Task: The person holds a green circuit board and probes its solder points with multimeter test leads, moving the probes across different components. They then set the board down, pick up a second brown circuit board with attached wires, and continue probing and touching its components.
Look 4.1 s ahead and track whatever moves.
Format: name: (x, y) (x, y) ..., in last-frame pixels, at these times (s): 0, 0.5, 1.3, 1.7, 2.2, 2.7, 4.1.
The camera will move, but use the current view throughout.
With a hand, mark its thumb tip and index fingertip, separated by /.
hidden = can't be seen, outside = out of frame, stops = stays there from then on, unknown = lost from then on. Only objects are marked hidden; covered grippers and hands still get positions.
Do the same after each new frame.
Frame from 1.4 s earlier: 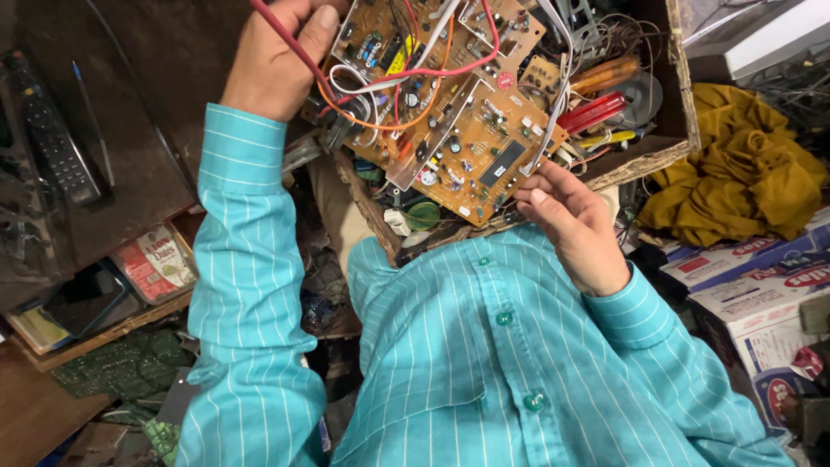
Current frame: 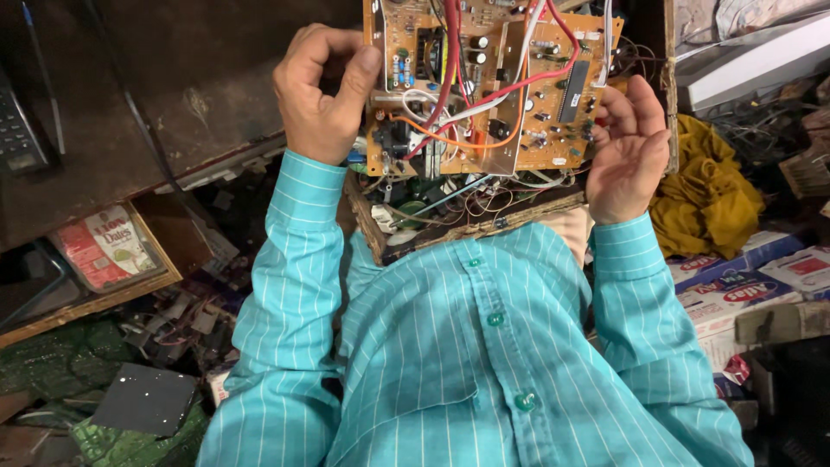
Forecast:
brown circuit board with attached wires: (490, 75) (500, 77) (495, 74) (497, 73) (483, 91) stops
left hand: (375, 48)/(365, 50) (379, 40)/(371, 35) (364, 38)/(363, 22) (362, 23)/(364, 6) (360, 21)/(363, 16) (364, 19)/(368, 11) (370, 4)/(375, 1)
right hand: (667, 136)/(639, 81) (689, 147)/(649, 73) (674, 166)/(647, 70) (673, 181)/(648, 90) (666, 181)/(633, 113) (672, 174)/(633, 111) (668, 173)/(626, 113)

